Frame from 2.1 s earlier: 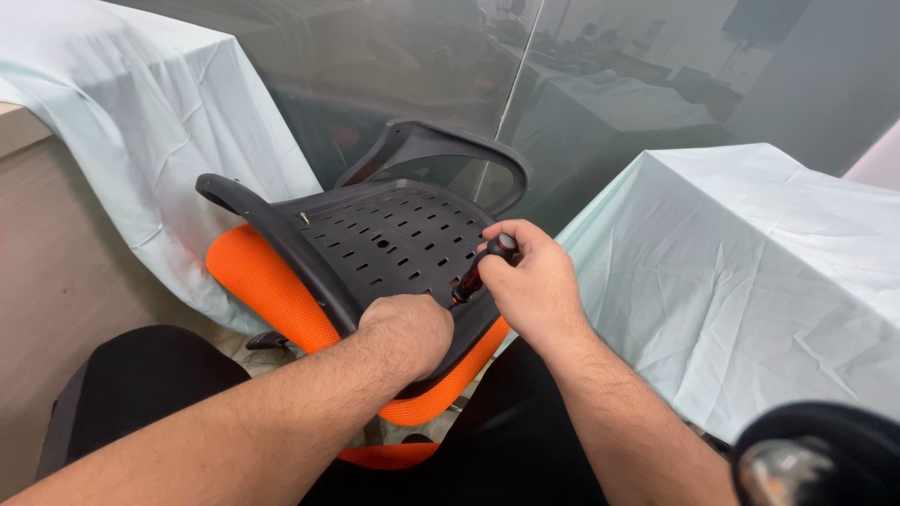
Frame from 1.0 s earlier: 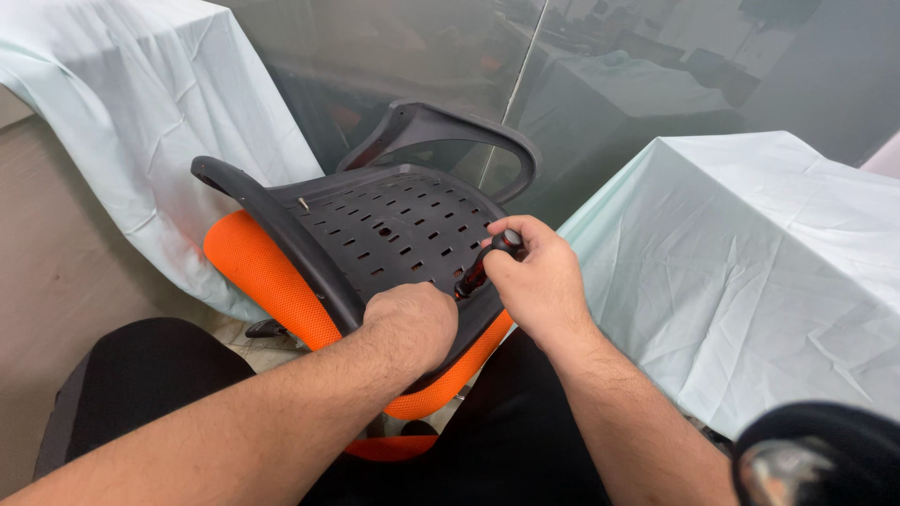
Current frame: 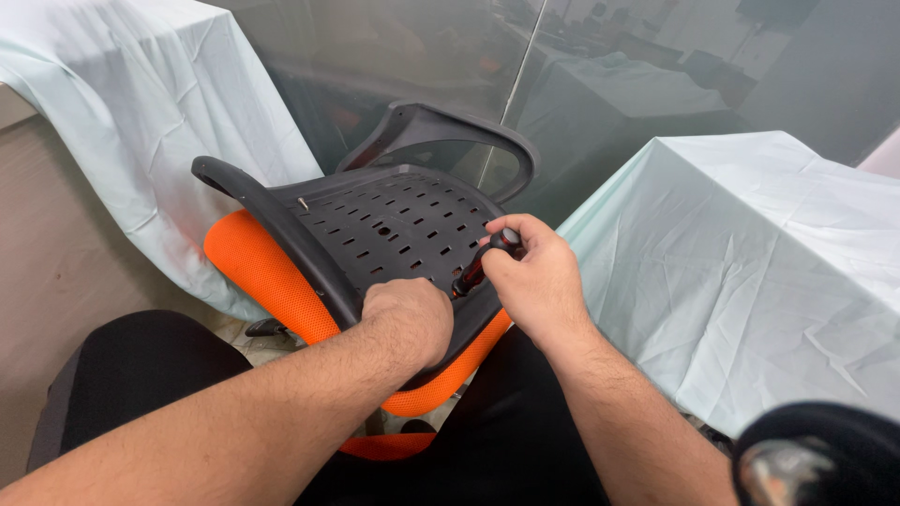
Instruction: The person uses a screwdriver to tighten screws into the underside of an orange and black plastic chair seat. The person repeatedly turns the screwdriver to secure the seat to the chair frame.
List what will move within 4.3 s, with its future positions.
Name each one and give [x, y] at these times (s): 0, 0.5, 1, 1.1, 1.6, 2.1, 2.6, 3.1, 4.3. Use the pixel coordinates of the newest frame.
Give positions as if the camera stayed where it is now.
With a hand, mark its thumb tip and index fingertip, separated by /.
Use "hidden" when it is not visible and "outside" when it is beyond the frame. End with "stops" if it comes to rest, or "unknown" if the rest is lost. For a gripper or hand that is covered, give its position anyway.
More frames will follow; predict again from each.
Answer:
red and black screwdriver: [472, 274] [479, 262] [478, 271] [477, 270] [476, 270] [465, 273] [453, 273] [449, 273] [445, 281]
left hand: [409, 351]/[408, 343] [404, 343]/[406, 336] [397, 345]/[404, 344] [398, 345]/[404, 348] [401, 340]/[403, 341] [471, 309]/[449, 282] [461, 284]/[448, 266] [464, 280]/[457, 268] [450, 279]/[443, 268]
right hand: [494, 254]/[486, 233] [518, 231]/[514, 206] [506, 234]/[501, 214] [507, 234]/[501, 212] [496, 230]/[496, 213] [470, 233]/[474, 211] [476, 227]/[470, 198] [472, 236]/[459, 198] [462, 224]/[448, 200]

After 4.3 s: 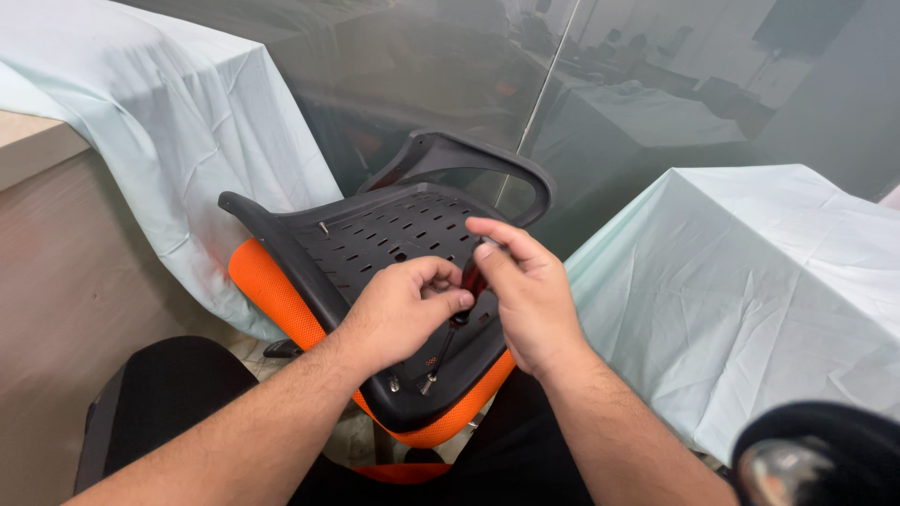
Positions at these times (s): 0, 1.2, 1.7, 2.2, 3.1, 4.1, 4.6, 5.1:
red and black screwdriver: [463, 302] [458, 301] [445, 295] stops
small silver screw: [427, 385] [416, 380] [408, 379] stops
left hand: [467, 301]/[460, 289] [470, 297]/[464, 286] [456, 298]/[450, 282] [455, 297]/[450, 281] [447, 295]/[436, 281] [448, 299]/[436, 285] [444, 293]/[442, 281] [444, 298]/[437, 289]
right hand: [480, 248]/[467, 224] [476, 267]/[476, 223] [460, 239]/[454, 212] [483, 237]/[457, 214] [447, 240]/[439, 213] [454, 239]/[445, 214] [461, 238]/[447, 212] [471, 234]/[449, 215]

